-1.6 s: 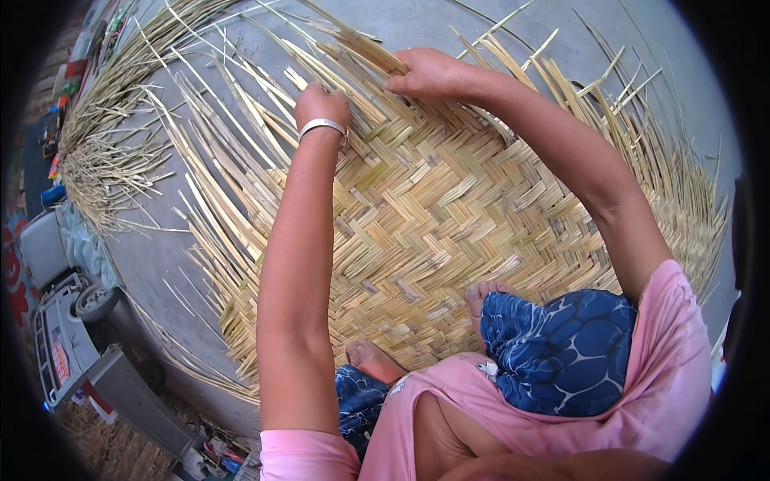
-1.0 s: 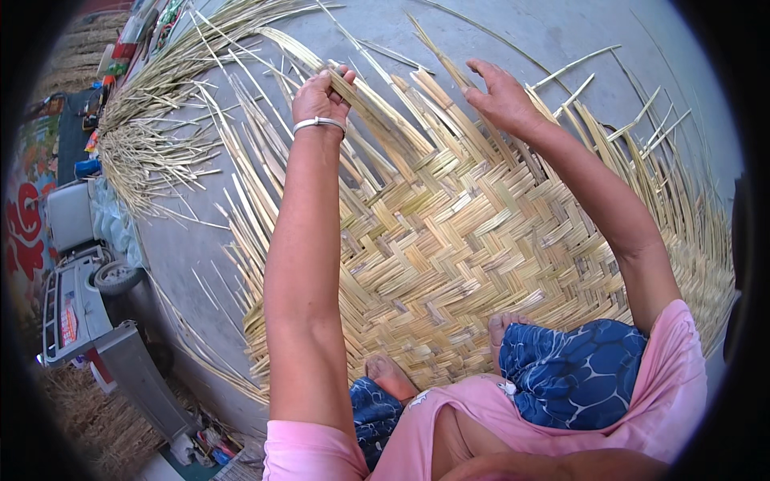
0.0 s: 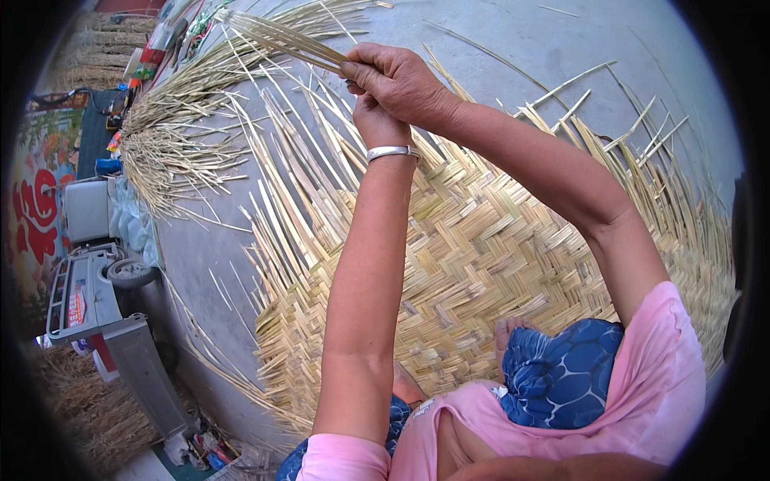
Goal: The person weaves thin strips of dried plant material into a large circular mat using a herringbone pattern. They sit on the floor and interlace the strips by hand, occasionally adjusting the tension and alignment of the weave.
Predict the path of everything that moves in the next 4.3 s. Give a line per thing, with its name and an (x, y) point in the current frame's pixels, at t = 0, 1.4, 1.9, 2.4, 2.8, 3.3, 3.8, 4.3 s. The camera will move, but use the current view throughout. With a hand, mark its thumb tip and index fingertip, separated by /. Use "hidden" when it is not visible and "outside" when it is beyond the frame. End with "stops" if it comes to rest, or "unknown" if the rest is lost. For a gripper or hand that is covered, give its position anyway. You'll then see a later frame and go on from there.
long flattened reed strip: (340, 65) (209, 151) (344, 234) (299, 205) (286, 189) (292, 164) (294, 172) (277, 207)
left hand: (374, 75)/(384, 71) (100, 146)/(113, 122) (280, 245)/(279, 245) (301, 213)/(304, 217) (290, 193)/(299, 192) (299, 166)/(306, 166) (299, 164)/(305, 166) (280, 208)/(289, 205)
right hand: (346, 71)/(343, 74) (415, 187)/(421, 197) (446, 181)/(452, 178) (368, 151)/(357, 139) (340, 192)/(345, 186) (333, 207)/(337, 198) (332, 209)/(336, 193) (332, 208)/(332, 183)

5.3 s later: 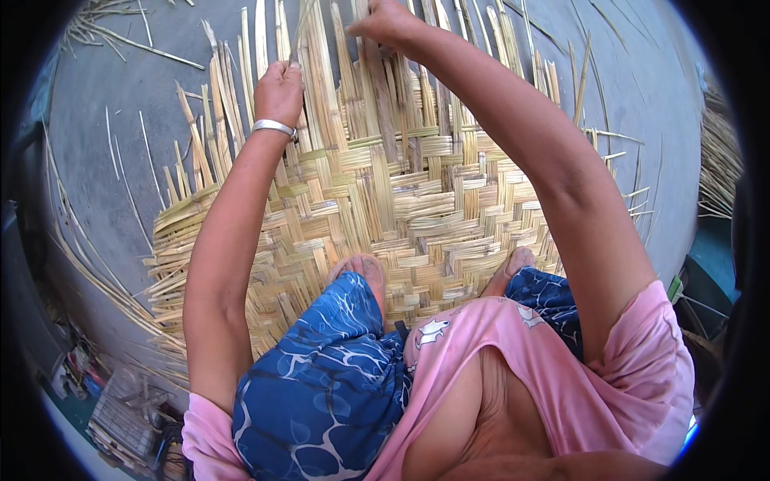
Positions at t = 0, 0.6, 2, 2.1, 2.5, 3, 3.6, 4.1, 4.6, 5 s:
long flattened reed strip: (297, 66) (299, 76) (324, 77) (325, 77) (318, 98) (321, 102) (321, 114) (327, 128) (356, 133) (349, 131)
left hand: (303, 67)/(300, 74) (311, 74)/(301, 74) (351, 61)/(352, 71) (351, 60)/(353, 70) (345, 58)/(351, 67) (351, 65)/(359, 64) (346, 57)/(348, 54) (324, 81)/(327, 89) (329, 123)/(316, 127) (319, 129)/(301, 128)
right hand: (352, 29)/(367, 22) (325, 13)/(323, 17) (396, 11)/outside (396, 14)/outside (361, 32)/(356, 35) (360, 36)/(363, 38) (344, 35)/(351, 44) (371, 32)/(373, 37) (447, 98)/(444, 105) (450, 103)/(439, 112)

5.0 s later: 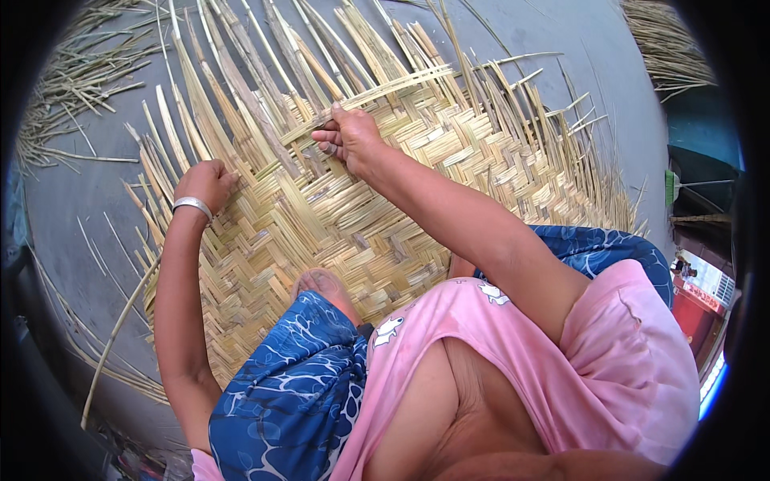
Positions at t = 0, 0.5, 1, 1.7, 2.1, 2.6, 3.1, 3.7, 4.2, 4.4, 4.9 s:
long flattened reed strip: (259, 168) (259, 174) (265, 169) (243, 183) (222, 196) (233, 173) (243, 171) (218, 179) (227, 201) (224, 205) (213, 217)
left hand: (235, 177)/(222, 182) (217, 190)/(209, 198) (234, 179)/(228, 187) (218, 198)/(213, 206) (207, 209)/(202, 211) (199, 181)/(201, 175) (218, 157)/(214, 161) (179, 192)/(176, 185) (193, 230)/(191, 224) (177, 243)/(173, 238) (171, 227)/(169, 221)
right hand: (337, 104)/(332, 117) (319, 115)/(314, 127) (326, 111)/(321, 125) (305, 157)/(308, 166) (240, 185)/(243, 178) (234, 176)/(236, 169) (238, 169)/(244, 162) (237, 178)/(239, 175) (255, 187)/(249, 184) (244, 189)/(237, 186) (196, 220)/(200, 215)

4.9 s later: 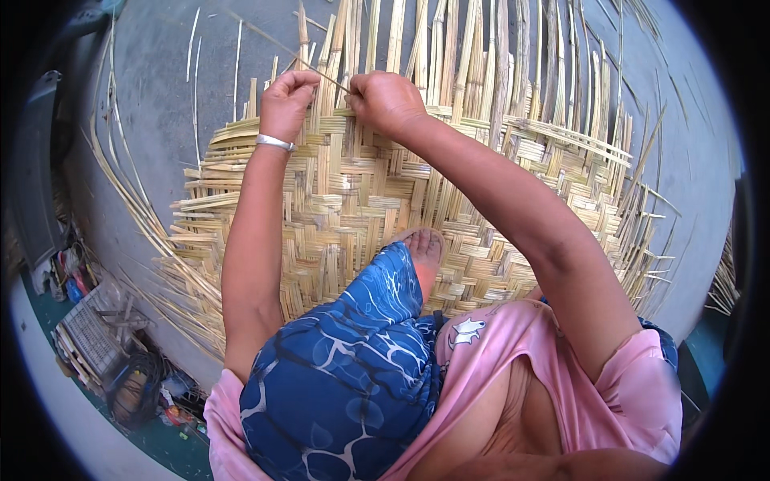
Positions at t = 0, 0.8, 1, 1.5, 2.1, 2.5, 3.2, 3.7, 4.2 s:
long flattened reed strip: (371, 111) (375, 113) (377, 111) (378, 113) (370, 112) (368, 110) (445, 111) (491, 108) (486, 105)
left hand: (313, 84)/(315, 76) (334, 71)/(333, 59) (337, 71)/(330, 47) (345, 83)/(337, 78) (323, 84)/(323, 70) (308, 105)/(309, 99) (335, 135)/(305, 114) (497, 117)/(521, 95) (523, 121)/(517, 112)
right hand: (355, 100)/(358, 98) (359, 93)/(367, 94) (363, 97)/(368, 97) (364, 96)/(370, 96) (361, 105)/(360, 99) (371, 115)/(364, 110) (557, 176)/(551, 163) (608, 145)/(591, 141) (625, 128)/(600, 121)

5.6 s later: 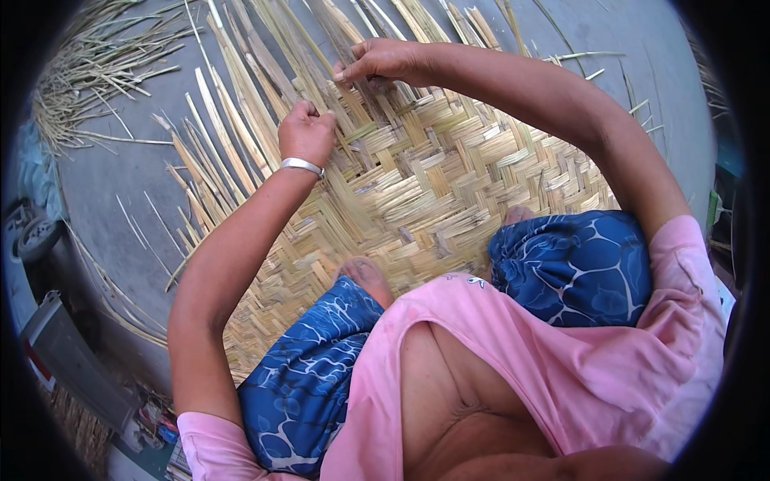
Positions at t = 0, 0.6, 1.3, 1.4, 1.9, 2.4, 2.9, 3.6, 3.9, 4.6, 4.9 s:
long flattened reed strip: (315, 146) (327, 142) (326, 144) (328, 144) (327, 147) (334, 139) (365, 123) (352, 131) (355, 131) (362, 122) (355, 119)
left hand: (331, 114)/(322, 124) (348, 120)/(343, 117) (336, 150)/(340, 121) (338, 150)/(342, 121) (341, 144)/(322, 131) (339, 139)/(328, 116) (409, 104)/(396, 102) (392, 86)/(385, 98) (397, 90)/(390, 96) (399, 104)/(393, 106) (391, 103)/(386, 106)
right hand: (337, 80)/(344, 80) (394, 83)/(383, 79) (388, 101)/(398, 87) (387, 104)/(401, 93) (390, 110)/(404, 103) (426, 95)/(434, 91) (461, 69)/(468, 76) (388, 67)/(395, 55) (398, 63)/(396, 66) (459, 78)/(454, 72) (464, 73)/(460, 65)

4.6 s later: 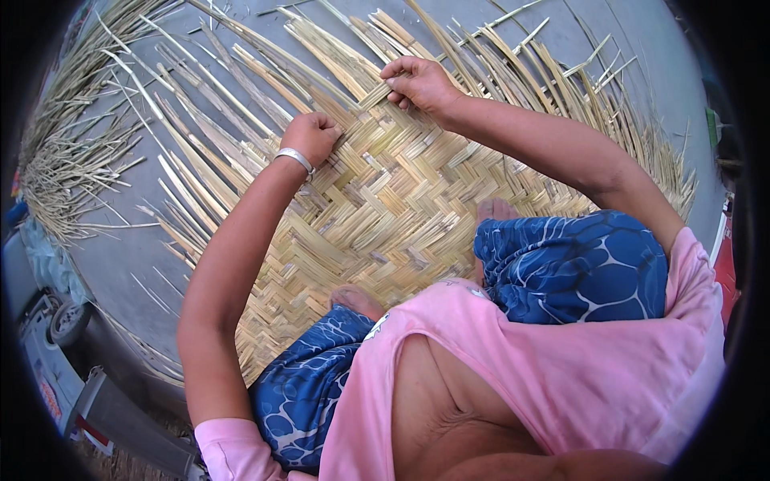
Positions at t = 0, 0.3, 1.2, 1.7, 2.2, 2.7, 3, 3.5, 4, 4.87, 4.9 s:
long flattened reed strip: (314, 154) (309, 151) (336, 135) (333, 135) (332, 138) (333, 136) (333, 137) (334, 140) (336, 140) (334, 147) (334, 147)
left hand: (338, 130)/(334, 132) (332, 130)/(329, 133) (385, 96)/(372, 101) (372, 85)/(362, 93) (367, 87)/(359, 96) (364, 87)/(358, 95) (362, 87)/(356, 94) (363, 86)/(355, 97) (364, 88)/(359, 98) (343, 74)/(328, 62) (339, 71)/(319, 59)
right hand: (387, 84)/(381, 78) (392, 76)/(387, 68) (388, 56)/(384, 46) (360, 37)/(366, 39) (349, 64)/(343, 53) (355, 55)/(348, 47) (360, 52)/(347, 45) (360, 61)/(350, 54) (363, 65)/(355, 56) (388, 74)/(378, 62) (388, 75)/(378, 63)

